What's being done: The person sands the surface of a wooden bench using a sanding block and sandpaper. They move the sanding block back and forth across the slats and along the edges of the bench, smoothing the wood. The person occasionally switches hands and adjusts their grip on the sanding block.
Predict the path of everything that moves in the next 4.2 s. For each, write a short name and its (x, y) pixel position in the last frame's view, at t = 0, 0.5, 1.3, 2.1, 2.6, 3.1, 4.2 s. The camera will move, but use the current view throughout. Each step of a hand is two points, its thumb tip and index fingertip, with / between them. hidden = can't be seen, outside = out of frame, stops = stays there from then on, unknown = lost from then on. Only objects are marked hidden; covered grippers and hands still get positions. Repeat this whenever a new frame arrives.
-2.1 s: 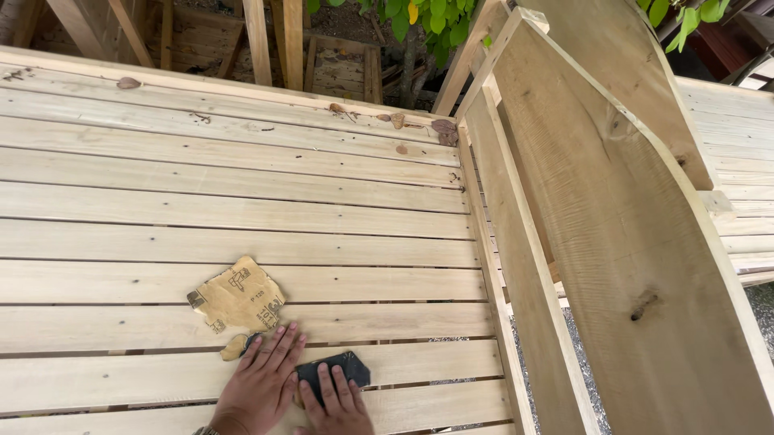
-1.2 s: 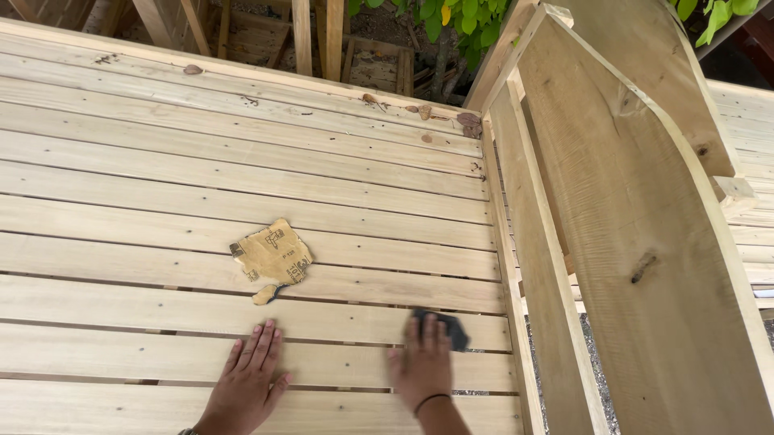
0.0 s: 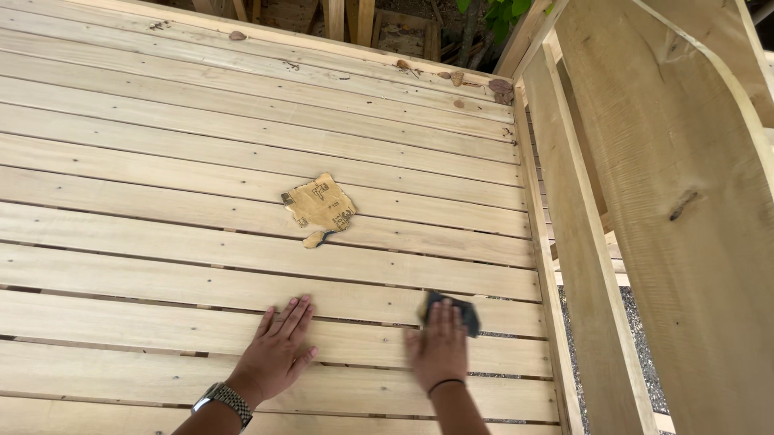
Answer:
dark folded sandpaper: (451, 314) (523, 355) (367, 364) (439, 397) (373, 412) (390, 358) (515, 353)
left hand: (316, 346)/(311, 304) (277, 357)/(271, 313) (267, 379)/(273, 334) (275, 383)/(269, 330) (269, 372)/(269, 326) (299, 335)/(301, 296) (492, 354)/(491, 345)
right hand: (413, 329)/(440, 305) (479, 343)/(516, 329) (327, 400)/(361, 363) (403, 419)/(436, 390) outside/(362, 407) (370, 374)/(395, 343) (523, 364)/(518, 355)

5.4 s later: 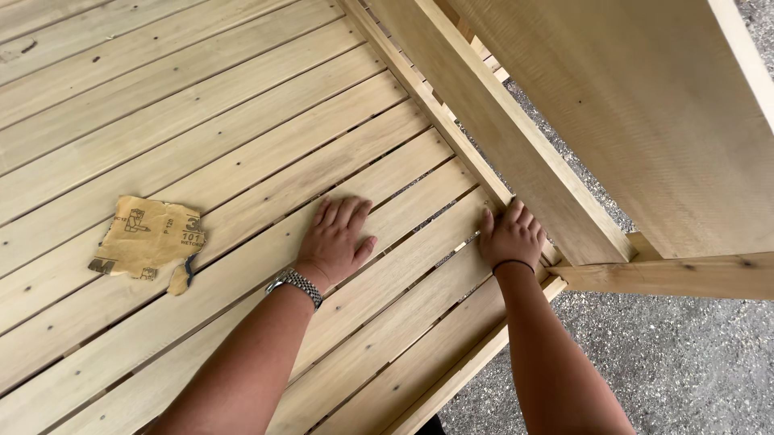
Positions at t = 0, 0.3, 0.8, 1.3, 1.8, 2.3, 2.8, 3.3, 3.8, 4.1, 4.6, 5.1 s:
dark folded sandpaper: hidden hidden hidden (477, 170) (483, 181) (491, 178) (492, 175) hidden hidden hidden hidden (460, 150)
left hand: (372, 239)/(363, 201) (375, 228)/(364, 183) (374, 228)/(363, 184) (373, 227)/(362, 183) (374, 228)/(362, 183) (374, 228)/(362, 181) (374, 226)/(363, 179) (372, 227)/(360, 180) (374, 225)/(360, 177) (374, 227)/(359, 177) (344, 173)/(324, 128) (350, 163)/(329, 124)
right hand: (488, 211)/(521, 201) (469, 186)/(504, 183) (455, 177)/(493, 170) (452, 194)/(494, 174) (455, 201)/(502, 181) (468, 196)/(508, 182) (471, 197)/(506, 184) (480, 200)/(512, 194) (485, 199)/(514, 200) (484, 198)/(522, 199) (456, 177)/(496, 167) (432, 155)/(474, 136)

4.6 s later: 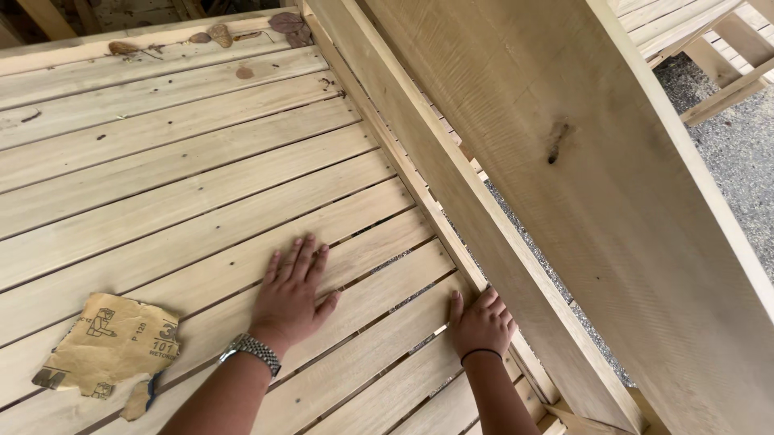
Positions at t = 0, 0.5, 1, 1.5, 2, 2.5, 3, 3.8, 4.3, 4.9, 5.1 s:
dark folded sandpaper: hidden (460, 263) (451, 238) (436, 230) (425, 211) (436, 227) (409, 288) (372, 312) (369, 321) (419, 276) (436, 251)
left hand: (343, 286)/(330, 239) (350, 271)/(334, 228) (351, 271)/(332, 225) (351, 271)/(331, 226) (351, 270)/(331, 225) (351, 267)/(331, 222) (388, 288)/(389, 283) (355, 299)/(355, 302) (371, 324)/(366, 325) (371, 283)/(366, 271) (348, 255)/(342, 235)
right hand: (454, 290)/(494, 283) (432, 265)/(474, 250) (418, 248)/(458, 229) (404, 247)/(445, 216) (394, 224)/(433, 194) (418, 244)/(444, 213) (423, 300)/(417, 284) (400, 319)/(402, 305) (368, 337)/(373, 295) (415, 277)/(419, 254) (439, 257)/(452, 227)

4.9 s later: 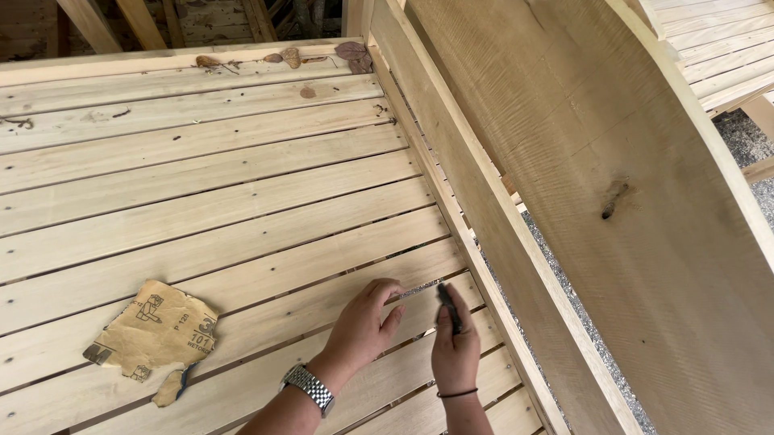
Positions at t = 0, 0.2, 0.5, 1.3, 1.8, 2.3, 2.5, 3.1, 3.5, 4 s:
dark folded sandpaper: (449, 308) (468, 285) (475, 258) hidden hidden hidden hidden hidden hidden (420, 190)
left hand: (402, 309)/(398, 296) (382, 277)/(379, 256) (374, 266)/(364, 231) (382, 274)/(366, 232) stops
right hand: (445, 308)/(452, 286) (470, 291)/(486, 263) (450, 272)/(488, 257) (424, 236)/(470, 220) (423, 234)/(469, 219) (419, 223)/(465, 208) (404, 187)/(447, 172) (405, 193)/(448, 174) (394, 185)/(439, 163) (395, 201)/(435, 179)

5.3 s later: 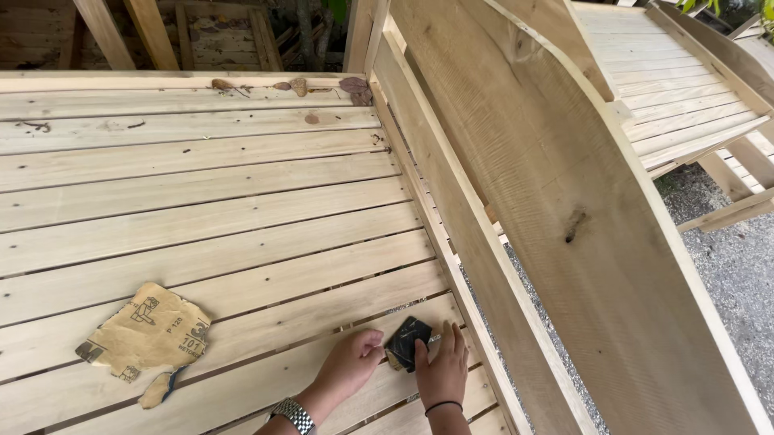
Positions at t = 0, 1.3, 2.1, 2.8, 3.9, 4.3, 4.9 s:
dark folded sandpaper: (409, 342) (466, 318) (462, 315) (443, 263) (475, 328) (488, 363) (521, 430)
left hand: (383, 347)/(382, 335) (354, 335)/(354, 295) (357, 337)/(353, 294) (356, 335)/(354, 294) (353, 335)/(355, 291) stops
right hand: (421, 338)/(448, 321) (466, 336)/(476, 310) (453, 330)/(465, 301) (439, 291)/(450, 264) (473, 367)/(489, 336) (476, 398)/(504, 376) (482, 434)/(529, 422)

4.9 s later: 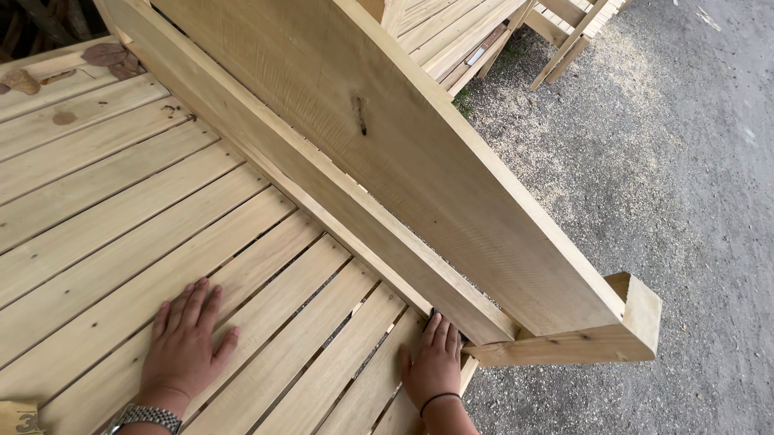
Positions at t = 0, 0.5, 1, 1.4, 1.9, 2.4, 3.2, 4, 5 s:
dark folded sandpaper: (433, 317) (422, 309) (411, 300) outside outside (445, 413) (463, 373) (452, 390) (549, 384)
left hand: (235, 328)/(216, 285) (235, 327)/(216, 285) (232, 327)/(214, 285) (288, 365)/(277, 316) (349, 424)/(348, 369) (348, 423)/(348, 369) (348, 422)/(348, 369) (348, 423)/(349, 370) (447, 379)/(459, 332)
right hand: (403, 340)/(437, 307) (408, 319)/(427, 304) (418, 322)/(410, 303) outside outside/(420, 429) outside/(445, 414) (444, 384)/(473, 365) (449, 394)/(466, 376) (562, 390)/(579, 368)

